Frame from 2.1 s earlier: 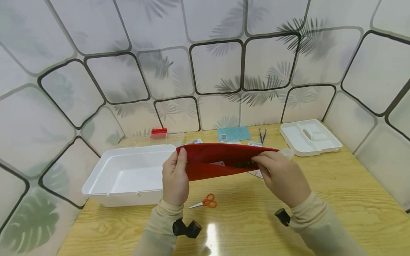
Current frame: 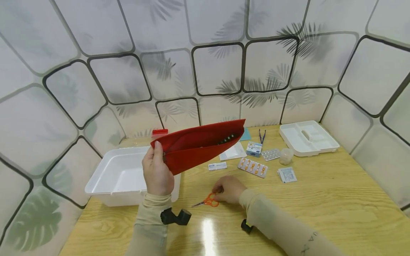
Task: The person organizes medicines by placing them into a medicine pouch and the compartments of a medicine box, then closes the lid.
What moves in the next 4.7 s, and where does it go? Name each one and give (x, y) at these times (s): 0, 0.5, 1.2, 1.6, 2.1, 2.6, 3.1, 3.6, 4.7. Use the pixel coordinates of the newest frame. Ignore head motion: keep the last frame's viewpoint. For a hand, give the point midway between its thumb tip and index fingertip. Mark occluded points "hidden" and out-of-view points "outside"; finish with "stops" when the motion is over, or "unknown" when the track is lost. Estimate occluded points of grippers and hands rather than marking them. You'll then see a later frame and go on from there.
red zippered pouch: (197, 146) (197, 146) (197, 145) (200, 147) (210, 153) (214, 155) (215, 155) (216, 155) (212, 154)
orange-handled scissors: (208, 202) (208, 203) (226, 173) (252, 146) (274, 126) (252, 143) hidden hidden hidden
left hand: (164, 139) (164, 139) (164, 139) (167, 139) (178, 143) (181, 144) (182, 144) (183, 145) (178, 144)
right hand: (213, 195) (215, 196) (232, 168) (259, 142) (286, 125) (261, 142) (246, 149) (243, 152) (255, 146)

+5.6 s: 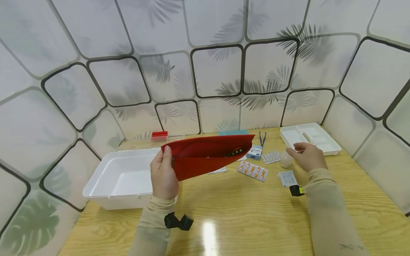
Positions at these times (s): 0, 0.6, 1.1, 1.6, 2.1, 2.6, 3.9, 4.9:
red zippered pouch: (206, 155) (207, 156) (212, 158) (218, 161) stops
small translucent bottle: (286, 160) (287, 160) (287, 136) (287, 131) (264, 145) (245, 161) (233, 163) (229, 158)
left hand: (173, 145) (176, 146) (181, 148) (186, 148) (189, 150) (191, 151) (184, 148) (177, 150)
right hand: (289, 146) (284, 154) (289, 131) (292, 129) (267, 146) (245, 162) (242, 162) (269, 139)

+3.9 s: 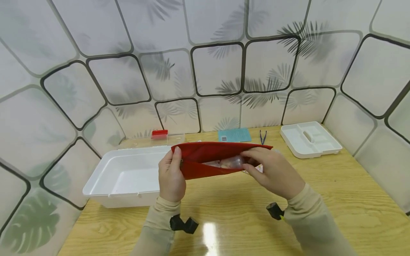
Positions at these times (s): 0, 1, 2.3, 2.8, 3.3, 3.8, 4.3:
red zippered pouch: (217, 159) (217, 161) (203, 154) stops
small translucent bottle: (233, 162) (229, 157) (215, 148) stops
small blue and white medicine box: (256, 151) (256, 151) (256, 151) (252, 151) (252, 150) (253, 146) (256, 141)
left hand: (184, 147) (176, 149) (168, 146) (170, 147) stops
right hand: (242, 161) (270, 138) (255, 149) (254, 150) (254, 151) (254, 147) (261, 137)

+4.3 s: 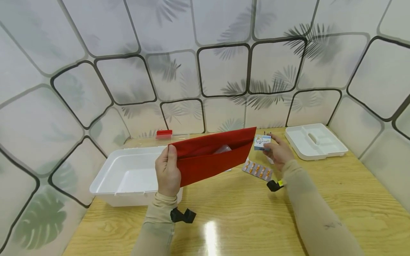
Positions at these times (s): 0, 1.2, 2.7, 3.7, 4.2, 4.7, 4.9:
red zippered pouch: (212, 156) (215, 165) (225, 174) (218, 166) (188, 149) stops
small translucent bottle: (224, 150) hidden hidden hidden (201, 140) stops
small blue and white medicine box: (262, 142) (230, 146) (215, 168) (197, 159) (169, 151) stops
left hand: (179, 147) (192, 150) (204, 156) (186, 147) (153, 142) stops
right hand: (266, 138) (239, 145) (216, 168) (221, 161) (255, 132) (245, 146) (240, 146)

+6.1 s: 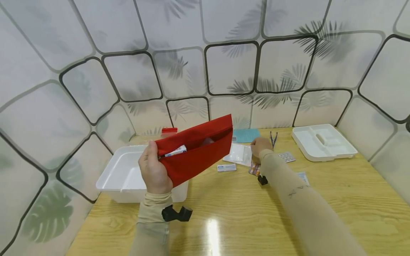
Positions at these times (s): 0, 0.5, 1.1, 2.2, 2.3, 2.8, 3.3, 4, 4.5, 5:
red zippered pouch: (195, 149) (197, 151) (209, 157) (213, 162) (213, 162) (215, 162) (213, 160) (213, 163) stops
small translucent bottle: (208, 142) (209, 143) (221, 150) hidden hidden (228, 157) (225, 160) (222, 164) (222, 165) hidden
small blue and white medicine box: (176, 151) (178, 151) (188, 155) (195, 158) (195, 158) (196, 158) (196, 157) (199, 162) stops
white gauze packet: (239, 154) (247, 136) (277, 125) (230, 151) (228, 152) (235, 143) (229, 149) (227, 153) (227, 156) (225, 157)
left hand: (160, 141) (163, 140) (174, 143) (181, 144) (181, 145) (183, 145) (182, 144) (187, 147) stops
right hand: (252, 145) (262, 133) (295, 120) (247, 141) (245, 144) (255, 136) (244, 145) (240, 148) (238, 152) (231, 155)

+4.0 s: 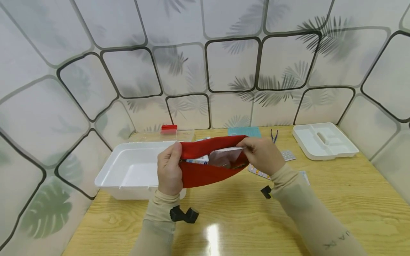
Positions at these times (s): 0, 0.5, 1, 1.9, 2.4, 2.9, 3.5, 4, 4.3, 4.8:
red zippered pouch: (213, 161) (214, 162) (213, 163) (217, 162) (216, 161) (210, 158) (186, 146) (180, 143) (178, 143) (181, 145)
small blue and white medicine box: (198, 161) (202, 162) (200, 162) (201, 161) (195, 158) (188, 155) (162, 149) (155, 147) stops
white gauze packet: (227, 152) (227, 155) (225, 156) (230, 153) (227, 154) (218, 154) (195, 138) (189, 134) (188, 133) (191, 136)
flat teal packet: (244, 132) (244, 132) (244, 132) (244, 132) (244, 132) (244, 132) (244, 132) (241, 131) (239, 140) (241, 145)
left hand: (186, 145) (190, 146) (188, 146) (187, 145) (182, 143) (173, 141) (143, 135) (135, 134) stops
right hand: (241, 147) (238, 150) (231, 154) (245, 138) (251, 141) (254, 137) (263, 135) (251, 141) (251, 148) (253, 141)

